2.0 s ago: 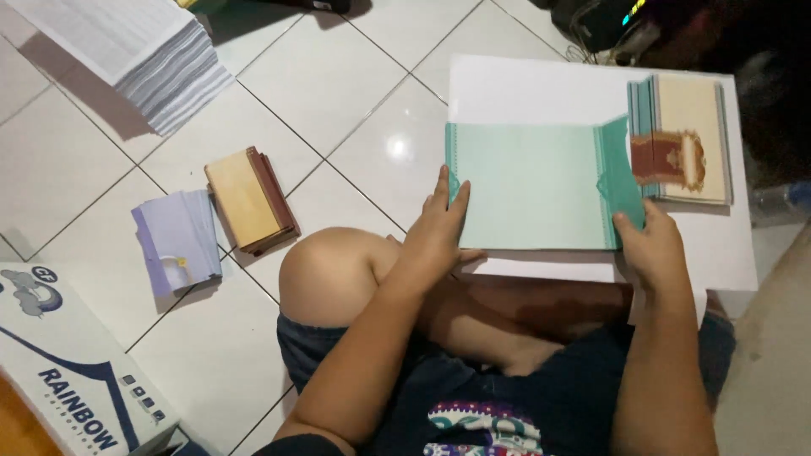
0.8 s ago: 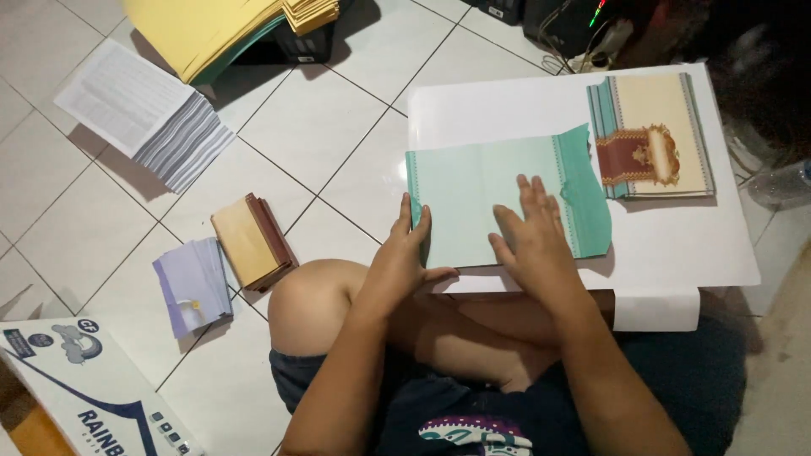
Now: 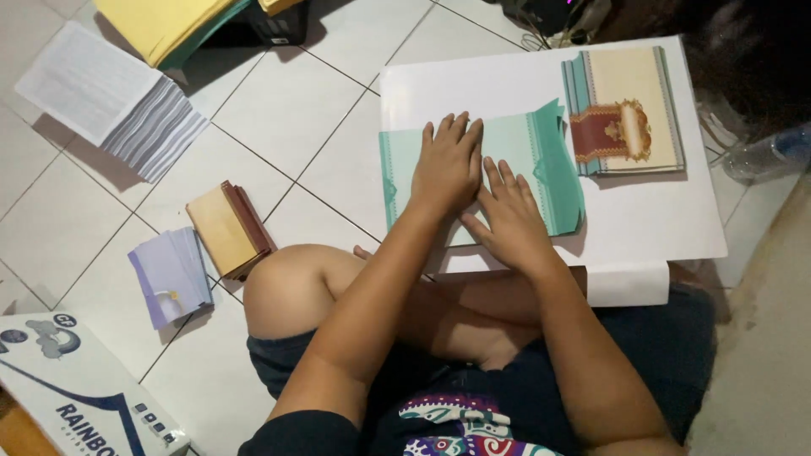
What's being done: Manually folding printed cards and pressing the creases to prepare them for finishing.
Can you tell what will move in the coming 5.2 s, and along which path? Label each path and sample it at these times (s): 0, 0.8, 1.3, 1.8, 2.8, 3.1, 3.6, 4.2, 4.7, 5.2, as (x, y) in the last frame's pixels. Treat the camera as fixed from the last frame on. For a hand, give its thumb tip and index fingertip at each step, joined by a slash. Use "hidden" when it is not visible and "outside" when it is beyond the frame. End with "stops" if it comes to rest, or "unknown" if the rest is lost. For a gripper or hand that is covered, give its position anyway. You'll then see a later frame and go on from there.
teal and cream folding card: (485, 177) (379, 188) (363, 214) (483, 187) (411, 258) (439, 227) (458, 171) (413, 209) stops
teal and cream folding card: (627, 109) (627, 109) (627, 109) (627, 109) (627, 109) (627, 109) (627, 109) (608, 106) (621, 82) (495, 191)
left hand: (478, 147)/(480, 122) (456, 151)/(465, 127) (466, 159)/(466, 131) (472, 196)/(461, 162) (480, 203)/(463, 167) (465, 181)/(453, 147) (462, 150)/(439, 118) (465, 186)/(455, 158) (442, 192)/(452, 175) (438, 200)/(428, 161)
right hand: (463, 216)/(471, 181) (481, 171)/(514, 134) (484, 173)/(520, 137) (499, 164)/(523, 133) (494, 175)/(515, 141) (498, 178)/(518, 145) (502, 190)/(517, 167) (567, 132)/(592, 128) (674, 121)/(677, 108) (558, 198)/(541, 167)

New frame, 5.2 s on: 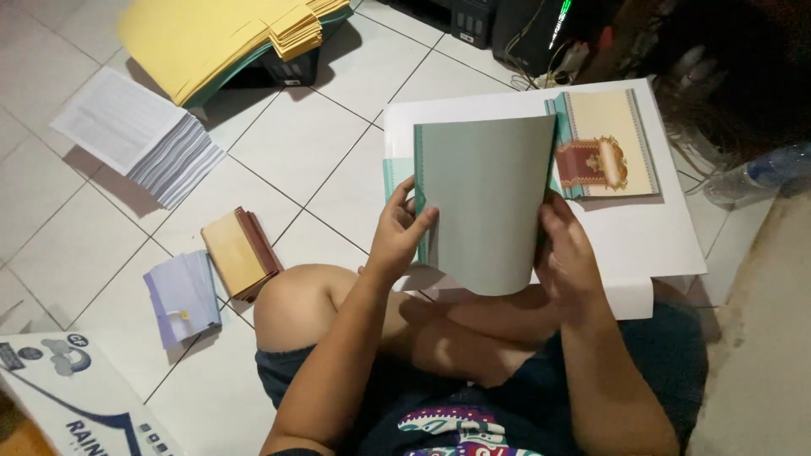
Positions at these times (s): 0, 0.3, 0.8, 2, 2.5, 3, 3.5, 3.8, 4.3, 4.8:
teal and cream folding card: (484, 203) (474, 187) (468, 203) (461, 207) (444, 208) (458, 201) stops
teal and cream folding card: (606, 143) (606, 143) (606, 143) (607, 132) (595, 124) stops
left hand: (433, 212)/(425, 178) (398, 201)/(375, 169) (421, 265)/(401, 210) (414, 278)/(397, 206) (413, 275)/(387, 210) (442, 169)/(441, 148) (443, 170)/(435, 151) (441, 167)/(437, 151) (461, 231)/(452, 200) (456, 199)/(444, 170)
right hand: (543, 210)/(528, 183) (545, 212)/(545, 207) (545, 211)/(561, 194) (541, 220)/(561, 184) (433, 213)/(435, 189) (449, 204)/(450, 175) (486, 192)/(504, 164) (483, 178)/(501, 149) (490, 197)/(507, 168) (489, 199)/(506, 169)

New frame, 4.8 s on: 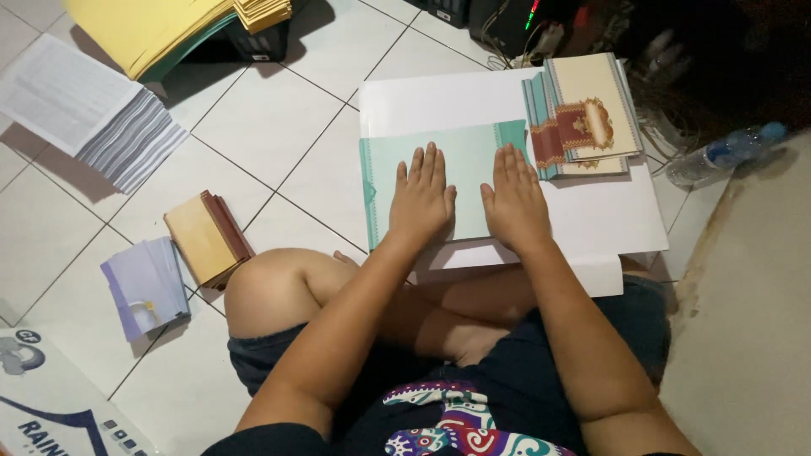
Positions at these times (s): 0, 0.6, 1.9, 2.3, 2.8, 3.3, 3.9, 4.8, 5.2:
teal and cream folding card: (592, 106) (592, 110) (632, 92) (508, 122) (459, 177) stops
left hand: (451, 184)/(438, 154) (449, 190)/(441, 160) (451, 198)/(446, 168) (375, 171)/(405, 167) (395, 212)/(377, 178) (399, 210)/(387, 188) (403, 218)/(382, 189) (399, 216)/(392, 188) (403, 215)/(395, 189)
right hand: (485, 184)/(502, 154) (567, 149)/(609, 126) (717, 136)/(715, 131) (583, 192)/(593, 154) (551, 212)/(541, 173) (519, 216)/(542, 181) (504, 221)/(532, 183) (438, 199)/(446, 170) (464, 181)/(490, 153)

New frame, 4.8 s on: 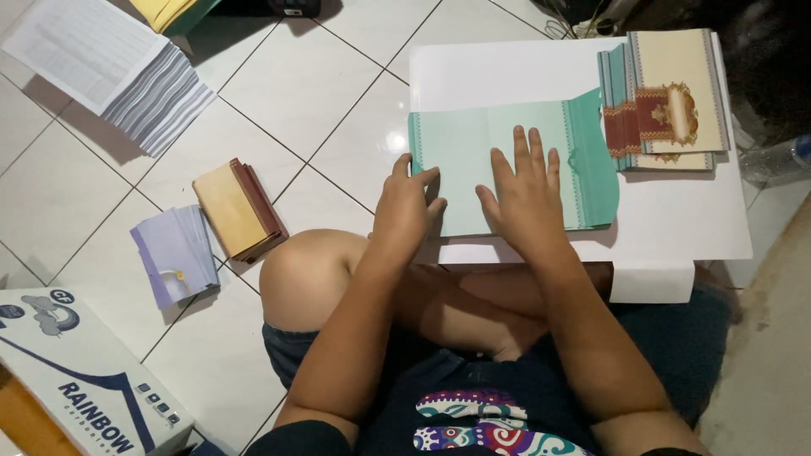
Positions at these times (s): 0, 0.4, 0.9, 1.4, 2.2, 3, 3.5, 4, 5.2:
teal and cream folding card: (677, 91) (677, 91) (677, 91) (677, 91) (677, 91) (677, 91) (677, 91) (677, 91) (645, 99)
left hand: (440, 204)/(434, 172) (444, 203)/(437, 173) (517, 134)/(516, 111) (514, 132)/(514, 113) (520, 136)/(527, 116) (494, 157)/(484, 123) (501, 181)/(487, 139) (500, 169)/(488, 136) (502, 164)/(474, 117)
right hand: (484, 187)/(495, 154) (516, 168)/(546, 136) (525, 211)/(558, 164) (529, 142)/(560, 108) (562, 250)/(567, 188) (534, 160)/(562, 128) (533, 161)/(561, 128) (597, 147)/(607, 139) (663, 209)/(682, 172)

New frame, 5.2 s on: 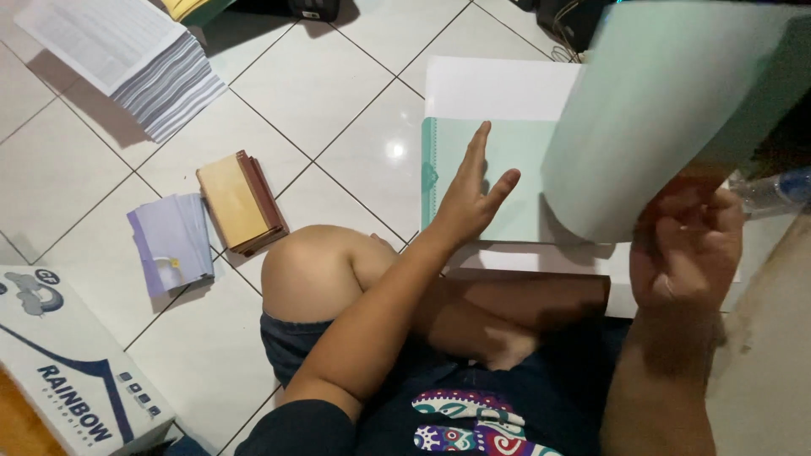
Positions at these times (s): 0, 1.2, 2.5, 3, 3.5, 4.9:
teal and cream folding card: (659, 120) (524, 182) (524, 182) (517, 180) (519, 185) (524, 190)
left hand: (515, 172)/(488, 126) (458, 200)/(432, 152) (510, 196)/(499, 157) (503, 189)/(501, 156) (501, 192)/(505, 155) (509, 172)/(511, 139)
right hand: (666, 226)/(687, 191) (598, 217)/(604, 213) (601, 220)/(634, 182) (532, 166)/(562, 140) (553, 170)/(578, 143) (532, 177)/(565, 146)

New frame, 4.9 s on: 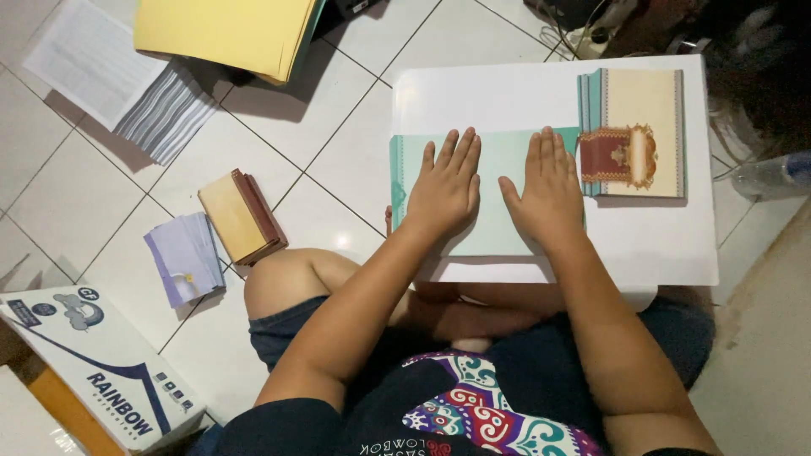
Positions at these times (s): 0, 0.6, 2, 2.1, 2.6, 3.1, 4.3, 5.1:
teal and cream folding card: (639, 133) (639, 133) (630, 118) (629, 118) (666, 105) (511, 185) (482, 192) (486, 192)
left hand: (474, 176)/(477, 140) (483, 221)/(475, 185) (475, 200)/(459, 155) (474, 202)/(459, 157) (469, 204)/(464, 176) (433, 234)/(432, 222) (422, 247)/(408, 203) (419, 241)/(410, 203)
right hand: (502, 177)/(536, 139) (493, 176)/(532, 143) (597, 160)/(621, 154) (597, 165)/(618, 158) (680, 183)/(688, 168) (572, 232)/(585, 193) (564, 227)/(571, 203) (571, 230)/(581, 212)

